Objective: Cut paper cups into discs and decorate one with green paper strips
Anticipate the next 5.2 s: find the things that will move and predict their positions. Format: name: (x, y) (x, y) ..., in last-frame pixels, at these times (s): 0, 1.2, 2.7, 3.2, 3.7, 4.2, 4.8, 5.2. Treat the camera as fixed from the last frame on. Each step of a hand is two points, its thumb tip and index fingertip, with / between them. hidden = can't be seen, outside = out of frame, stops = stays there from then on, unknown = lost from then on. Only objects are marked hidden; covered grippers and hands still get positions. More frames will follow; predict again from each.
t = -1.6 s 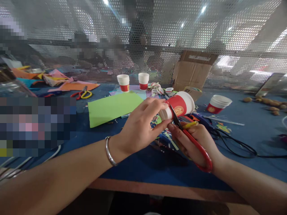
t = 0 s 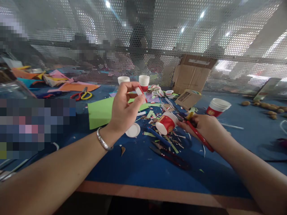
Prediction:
white paper cup bottom with red rim: (139, 91) (146, 97) (149, 102) (151, 107) (154, 106) (153, 106) (158, 111) (160, 113)
scissors with red and yellow handles: (193, 127) (187, 140) (187, 140) (186, 140) (187, 139) (190, 132) (195, 117) (197, 119)
left hand: (144, 95)/(140, 86) (151, 102)/(147, 91) (155, 109)/(152, 96) (156, 115)/(153, 98) (160, 116)/(153, 100) (162, 118)/(151, 101) (169, 121)/(155, 104) (169, 124)/(159, 105)
right hand: (177, 122)/(189, 130) (171, 123)/(174, 127) unknown

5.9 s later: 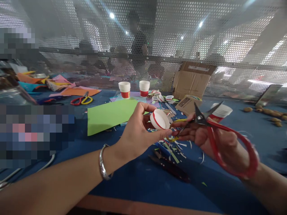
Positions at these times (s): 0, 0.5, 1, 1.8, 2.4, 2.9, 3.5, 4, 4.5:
white paper cup bottom with red rim: (160, 120) (164, 124) (169, 131) (169, 128) (172, 133) (171, 129) (173, 136) (172, 141) (172, 129)
scissors with red and yellow handles: (211, 130) (189, 138) (193, 140) (197, 140) (200, 143) (198, 141) (200, 144) (199, 145) (199, 140)
left hand: (173, 133)/(155, 114) (175, 142)/(160, 116) (178, 150)/(162, 123) (180, 145)/(163, 122) (179, 151)/(164, 127) (178, 144)/(165, 125) (181, 154)/(167, 130) (179, 156)/(167, 133) (176, 141)/(168, 123)
right hand: (217, 134)/(192, 122) (174, 144)/(177, 130) (180, 139)/(182, 136) (186, 138)/(187, 136) (191, 138)/(188, 140) (191, 138)/(187, 139) (195, 140)/(188, 142) (196, 143)/(189, 144) (192, 136)/(191, 138)

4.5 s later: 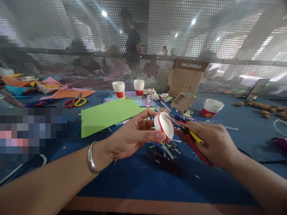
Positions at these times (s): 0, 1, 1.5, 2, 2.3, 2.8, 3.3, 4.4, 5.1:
white paper cup bottom with red rim: (164, 126) (166, 133) (167, 137) (167, 140) (169, 137) (152, 116) (139, 118) (157, 141) (156, 139)
white paper cup bottom with red rim: (120, 135) (120, 135) (120, 135) (120, 135) (120, 135) (120, 135) (120, 135) (144, 133) (146, 126)
scissors with red and yellow handles: (188, 135) (190, 140) (190, 142) (190, 143) (192, 136) (184, 137) (181, 142) (178, 145) (178, 145)
left hand: (166, 137)/(160, 120) (164, 138)/(164, 127) (163, 140)/(168, 132) (163, 142)/(167, 134) (163, 140)/(171, 132) (144, 118)/(161, 111) (144, 112)/(146, 114) (147, 123)/(141, 126) (150, 119)/(149, 122)
right hand: (184, 132)/(184, 134) (188, 135)/(184, 137) (192, 138)/(184, 139) (191, 139)/(184, 140) (186, 131)/(187, 137) (177, 136)/(182, 138) (181, 140)/(178, 132) (171, 134)/(170, 129) (163, 148)/(161, 150)

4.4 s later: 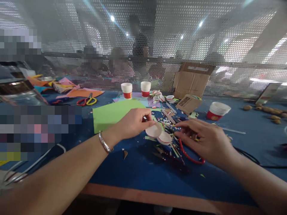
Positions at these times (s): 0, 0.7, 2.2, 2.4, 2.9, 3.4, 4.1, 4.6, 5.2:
white paper cup bottom with red rim: (165, 138) (163, 137) (169, 134) (172, 133) (176, 134) (174, 135) (178, 132) (178, 139) (168, 136)
white paper cup bottom with red rim: (154, 130) (157, 123) (158, 139) (159, 131) (169, 132) (168, 132) (166, 133) (172, 137) (166, 135)
left hand: (155, 122)/(150, 124) (158, 118)/(157, 121) (161, 150)/(165, 135) (162, 144)/(166, 127) (174, 144)/(173, 127) (179, 143)/(173, 129) (174, 142)/(177, 129) (174, 148)/(183, 132) (178, 149)/(181, 129)
right hand: (178, 133)/(176, 128) (170, 145)/(167, 147) (171, 141)/(167, 127) (173, 140)/(169, 125) (174, 142)/(169, 121) (173, 143)/(165, 122) (175, 142)/(176, 120) (172, 151)/(170, 123) (169, 147)/(165, 121)

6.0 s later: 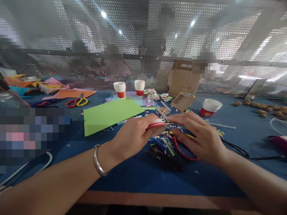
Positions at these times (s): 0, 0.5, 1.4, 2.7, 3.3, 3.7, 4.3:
white paper cup bottom with red rim: (157, 128) (146, 119) (148, 116) (145, 114) (148, 115) (148, 113) (148, 112)
white paper cup bottom with red rim: (156, 124) (144, 117) (147, 118) (145, 116) (148, 116) (147, 115) (146, 113)
dark thread snips: (166, 159) (166, 159) (166, 159) (164, 159) (176, 136) (187, 120) (182, 117)
left hand: (164, 125)/(156, 129) (151, 115)/(144, 122) (150, 107)/(153, 114) (144, 105)/(151, 109) (149, 111)/(153, 112) (150, 110)/(152, 108) (145, 104)/(150, 104)
right hand: (175, 130)/(167, 122) (181, 139)/(177, 133) (182, 140)/(174, 133) (165, 164)/(164, 162) (177, 135)/(176, 138) (186, 115)/(188, 122) (186, 112)/(182, 118)

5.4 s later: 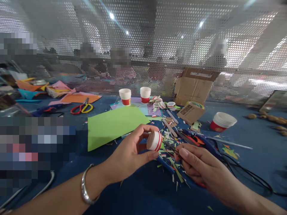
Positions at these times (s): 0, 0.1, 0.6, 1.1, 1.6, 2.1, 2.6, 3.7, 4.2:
white paper cup bottom with red rim: (156, 141) (158, 143) (158, 149) (154, 150) (154, 146) (156, 143) (159, 147) (155, 145) (162, 159)
white paper cup bottom with red rim: (153, 140) (155, 143) (154, 149) (151, 150) (150, 146) (153, 142) (156, 147) (152, 146) (159, 157)
dark thread snips: (176, 152) (175, 150) (173, 154) (171, 153) (172, 153) (173, 151) (171, 155) (167, 154) (178, 158)
left hand: (161, 153)/(159, 133) (163, 156)/(160, 135) (160, 164)/(163, 141) (151, 155)/(161, 145) (152, 151)/(159, 138) (162, 155)/(157, 134) (167, 162)/(161, 140) (153, 150)/(158, 138) (172, 163)/(171, 165)
right hand: (179, 147)/(178, 164) (178, 148)/(180, 165) (178, 154)/(182, 173) (174, 157)/(183, 172) (175, 154)/(182, 169) (177, 157)/(182, 171) (175, 159)/(182, 174) (171, 158)/(179, 172) (171, 163)/(172, 159)

